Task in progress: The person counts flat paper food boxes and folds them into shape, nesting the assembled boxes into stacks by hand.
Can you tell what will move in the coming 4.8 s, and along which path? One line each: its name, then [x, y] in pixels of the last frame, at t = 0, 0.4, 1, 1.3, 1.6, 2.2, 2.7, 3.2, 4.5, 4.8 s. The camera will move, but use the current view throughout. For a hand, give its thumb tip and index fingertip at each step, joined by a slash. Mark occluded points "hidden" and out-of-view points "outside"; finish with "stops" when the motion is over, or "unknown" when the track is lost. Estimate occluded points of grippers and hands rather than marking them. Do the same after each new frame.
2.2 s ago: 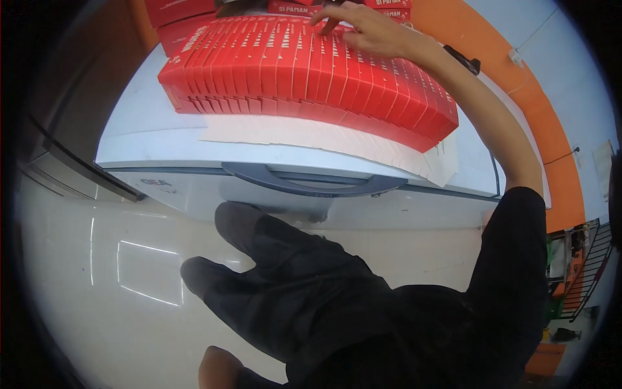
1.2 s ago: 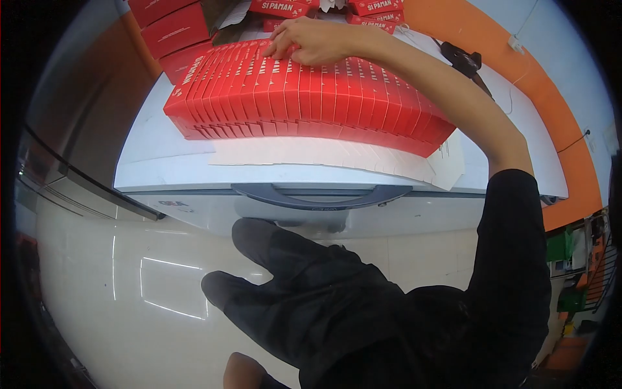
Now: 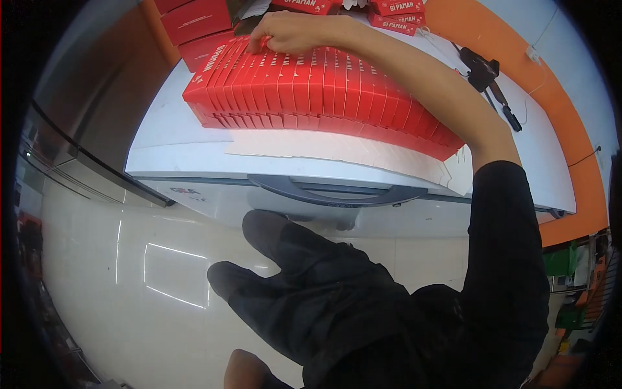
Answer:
red food box with open white lid: hidden hidden hidden hidden hidden hidden outside outside [486, 133] [480, 128]
right hand: [280, 44]/[254, 53] [271, 44]/[239, 55] [252, 54]/[226, 57] [334, 42]/[302, 23] [421, 36]/[411, 11] [427, 48]/[417, 37] outside outside [498, 108]/[497, 110] [474, 96]/[471, 89]

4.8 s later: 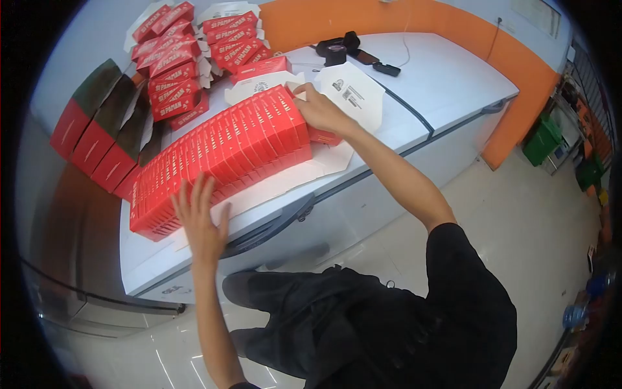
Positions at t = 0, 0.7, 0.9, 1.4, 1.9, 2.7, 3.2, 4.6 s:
red food box with open white lid: [335, 109] [338, 106] [338, 106] [338, 106] [338, 106] [312, 122] [314, 122] [306, 141]
left hand: [226, 204]/[212, 179] [265, 242]/[256, 233] [250, 237]/[246, 244] [254, 235]/[243, 245] [270, 240]/[249, 242] [269, 96]/[263, 89] [270, 97]/[268, 89] [273, 97]/[269, 91]
right hand: [293, 98]/[297, 91] [368, 79]/[368, 73] [366, 89]/[365, 82] [369, 89]/[367, 83] [353, 84]/[349, 60] [302, 107]/[303, 98] [305, 109]/[303, 102] [288, 97]/[287, 92]

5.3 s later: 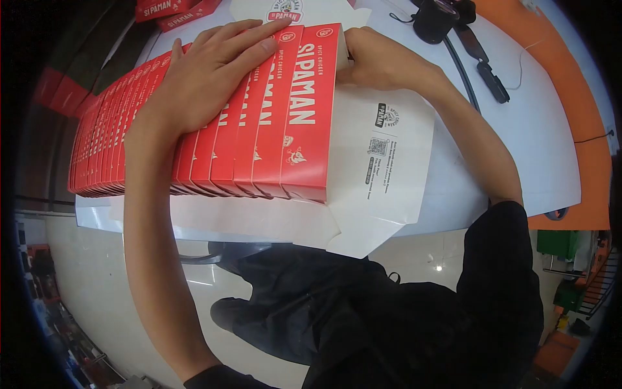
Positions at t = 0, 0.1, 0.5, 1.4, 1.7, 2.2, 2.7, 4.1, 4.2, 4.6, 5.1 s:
long nested stack of red food boxes: [199, 131] [199, 131] [199, 131] [183, 124] [201, 136] [222, 131] [221, 123] [207, 112] stops
red food box with open white lid: [330, 122] [334, 119] outside outside stops
left hand: [265, 55]/[273, 25] [265, 55]/[273, 25] [238, 26]/outside [48, 187]/[72, 160] [57, 177]/[75, 144] [87, 190]/[96, 176] [106, 198]/[98, 193] [249, 269]/[243, 264] stops
right hand: [337, 78]/[339, 64] [349, 71]/[349, 56] outside [275, 154]/[255, 105] [305, 159]/[284, 118] [384, 101]/[369, 49] [386, 85]/[338, 76] [236, 67]/[223, 70] [229, 68]/[218, 71] [206, 84]/[191, 83] [204, 84]/[176, 81]

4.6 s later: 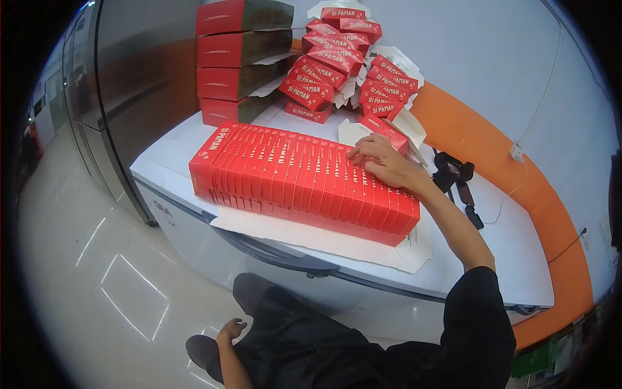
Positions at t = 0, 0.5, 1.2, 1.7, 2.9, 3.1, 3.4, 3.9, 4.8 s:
right hand: [367, 166]/[355, 161] [364, 166]/[348, 155] [425, 212]/[414, 172] [420, 209]/[418, 175] [422, 199]/[402, 187] [416, 197]/[396, 188] [408, 191]/[389, 183] [396, 187]/[377, 181] [369, 176]/[352, 170]

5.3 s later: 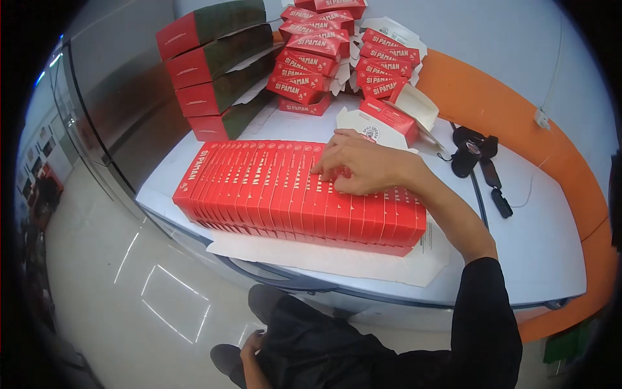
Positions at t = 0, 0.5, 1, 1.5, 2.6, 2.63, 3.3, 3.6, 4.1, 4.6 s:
left hand: [269, 335]/[264, 332] [281, 340]/[275, 330] [278, 334]/[274, 330] [277, 328]/[274, 322] [276, 328]/[272, 323] [276, 327]/[273, 323] [276, 329]/[272, 324] [276, 330]/[271, 325] [275, 332]/[271, 327] [271, 331]/[266, 326]
right hand: [343, 184]/[328, 182] [333, 187]/[309, 181] [313, 183]/[287, 179] [293, 182]/[265, 173] [246, 179]/[237, 175] [244, 179]/[234, 174] [241, 182]/[219, 173] [242, 180]/[217, 172] [243, 182]/[206, 175] [252, 181]/[225, 165]

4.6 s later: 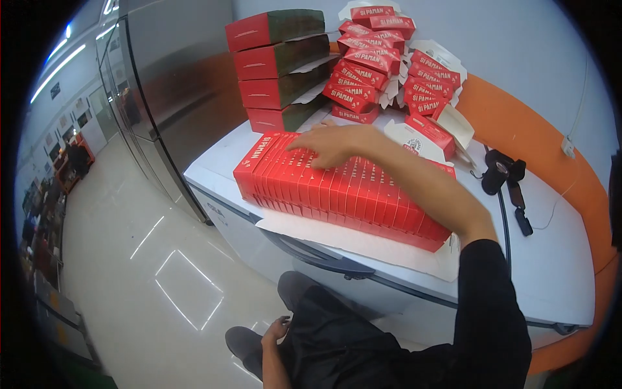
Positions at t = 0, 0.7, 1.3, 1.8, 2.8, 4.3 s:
long nested stack of red food boxes: [340, 190] [346, 195] [334, 198] [331, 191] [423, 148] hidden
left hand: [292, 321]/[288, 316] [209, 145]/[229, 141] [253, 137]/[274, 148] [251, 140]/[274, 150] [298, 254]/[284, 216] [447, 272]/[452, 246]
right hand: [317, 165]/[291, 149] [430, 224]/[429, 199] [394, 238]/[383, 218] [385, 223]/[375, 202] [552, 189]/[546, 156] [555, 264]/[572, 268]

